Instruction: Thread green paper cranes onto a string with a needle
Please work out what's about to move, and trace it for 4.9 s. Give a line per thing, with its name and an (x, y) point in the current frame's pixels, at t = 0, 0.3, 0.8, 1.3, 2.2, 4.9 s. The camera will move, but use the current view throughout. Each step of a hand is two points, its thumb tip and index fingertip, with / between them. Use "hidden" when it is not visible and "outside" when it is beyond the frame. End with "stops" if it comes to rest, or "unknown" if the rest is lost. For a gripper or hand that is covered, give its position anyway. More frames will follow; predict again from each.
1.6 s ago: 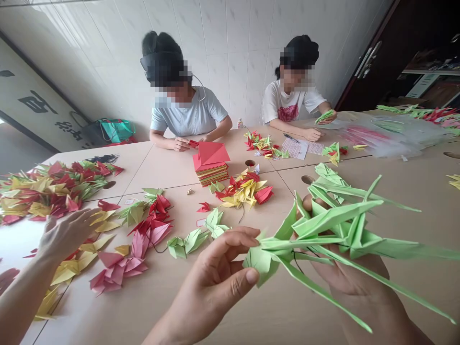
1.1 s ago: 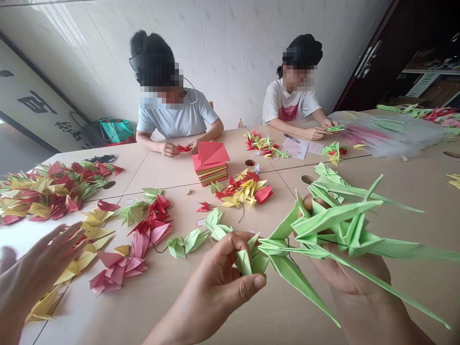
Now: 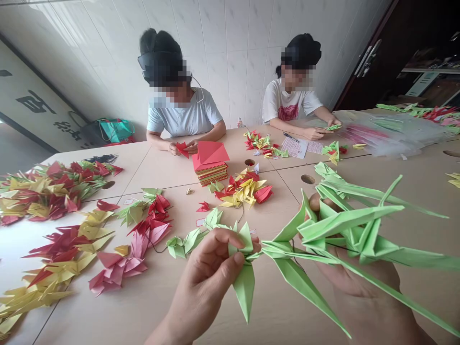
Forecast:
string of green paper cranes: (327, 240) (327, 239) (327, 239) (327, 252) (264, 278) (254, 268)
left hand: (240, 251)/(242, 251) (245, 254)/(244, 250) (244, 253)/(247, 251) (251, 287)/(249, 246) (205, 278)/(200, 267) (205, 275)/(200, 264)
right hand: (312, 240)/(327, 201) (315, 231)/(323, 206) (330, 223)/(328, 210) (331, 222)/(318, 219) (304, 273)/(299, 277) unknown

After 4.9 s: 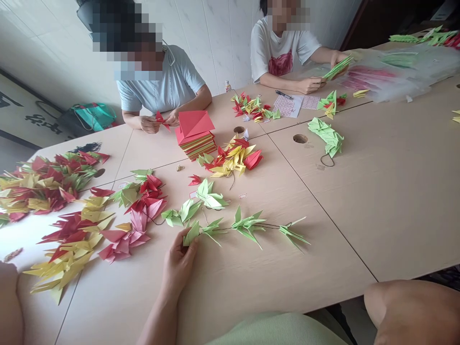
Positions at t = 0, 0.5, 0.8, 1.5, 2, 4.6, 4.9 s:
string of green paper cranes: (244, 227) (244, 226) (244, 226) (230, 245) (224, 274) (232, 258) (235, 251)
left hand: (199, 238)/(196, 231) (199, 238)/(195, 231) (199, 238)/(195, 231) (196, 237)/(189, 224) (221, 232)/(220, 228) (241, 197)/(240, 193) (243, 197)/(241, 194)

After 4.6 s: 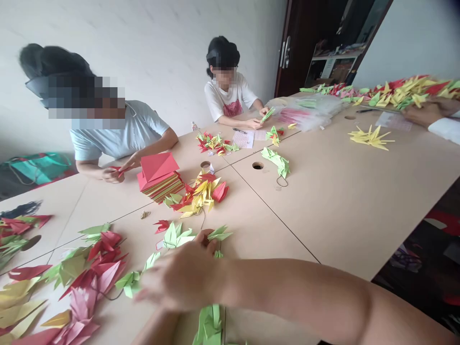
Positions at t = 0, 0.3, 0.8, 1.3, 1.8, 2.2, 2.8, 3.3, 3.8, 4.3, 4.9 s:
string of green paper cranes: (211, 314) (213, 304) (214, 290) (213, 256) (211, 254) (212, 254) (209, 253) (207, 254) (209, 256) (211, 256) (212, 262)
left hand: (214, 233)/(214, 229) (215, 234)/(214, 230) (214, 233)/(215, 229) (214, 239)/(217, 234) (208, 230)/(205, 234) (212, 236)/(205, 242) (199, 229)/(198, 229) (200, 227)/(205, 232) (200, 229)/(207, 235) (211, 236)/(211, 240) (216, 239)/(208, 252)

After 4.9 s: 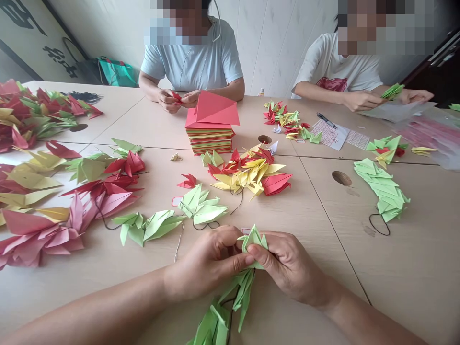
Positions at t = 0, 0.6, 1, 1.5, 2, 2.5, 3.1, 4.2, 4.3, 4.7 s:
string of green paper cranes: (239, 287) (233, 291) (236, 280) (233, 272) (234, 272) (237, 275) (243, 265) (227, 254) (233, 248) (236, 249)
left hand: (257, 255)/(235, 263) (238, 264)/(256, 242) (249, 243)/(247, 230) (246, 233)/(241, 230) (247, 234)/(240, 232) (245, 231)/(237, 224) (236, 229)/(254, 216) (225, 207)/(246, 216) (223, 204)/(249, 216) (224, 205)/(250, 215)
right hand: (248, 246)/(265, 268) (272, 206)/(268, 226) (270, 207)/(269, 221) (268, 231)/(270, 235) (262, 223)/(258, 227) (252, 243)/(236, 217) (268, 225)/(253, 208) (266, 213)/(265, 221) (267, 210)/(263, 209) (282, 216)/(270, 217)

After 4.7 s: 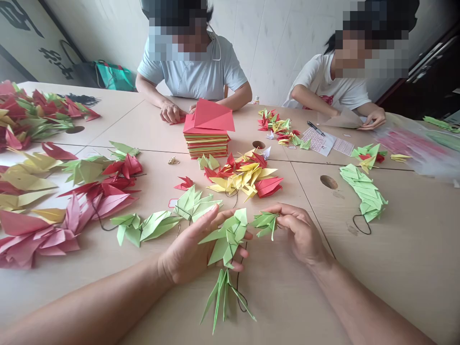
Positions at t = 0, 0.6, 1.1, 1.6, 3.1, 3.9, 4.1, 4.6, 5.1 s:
string of green paper cranes: (230, 247) (236, 265) (253, 242) (257, 250) (253, 290) (253, 288) (253, 290) (259, 287) (260, 288)
left hand: (219, 205)/(244, 215) (228, 215)/(246, 216) (222, 209)/(239, 206) (255, 328)/(247, 214) (232, 233)/(229, 202) (241, 235)/(230, 212) (249, 247)/(236, 224) (244, 235)/(239, 246) (229, 212)/(223, 226)
right hand: (273, 216)/(262, 217) (248, 256)/(240, 236) (265, 217)/(259, 210) (264, 220)/(256, 206) (237, 246)/(235, 241) (249, 225)/(251, 226) (250, 226)/(252, 226) (249, 225)/(251, 225) (245, 228)/(247, 229)

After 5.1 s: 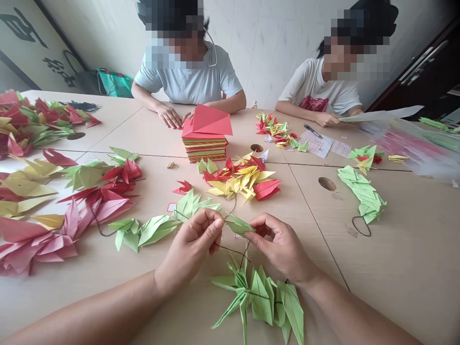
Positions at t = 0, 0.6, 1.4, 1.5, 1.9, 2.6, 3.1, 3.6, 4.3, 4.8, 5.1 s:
string of green paper cranes: (259, 292) (259, 283) (255, 276) stops
left hand: (226, 216)/(221, 229) (225, 218)/(223, 229) (220, 218)/(218, 214) (222, 221)/(219, 212) (234, 242)/(230, 228) (243, 261)/(225, 262) (242, 260)/(237, 258) (235, 248)/(232, 248) (237, 246)/(232, 239) (235, 236)/(230, 239) (237, 242)/(229, 244)
right hand: (244, 232)/(246, 232) (257, 220)/(258, 219) (264, 213)/(261, 210) (265, 213)/(262, 210) (264, 216)/(260, 214) (274, 204)/(273, 205) (283, 197)/(282, 199) (279, 205)/(278, 203) (273, 209)/(272, 210) (263, 219)/(265, 218) (253, 233)/(254, 233)

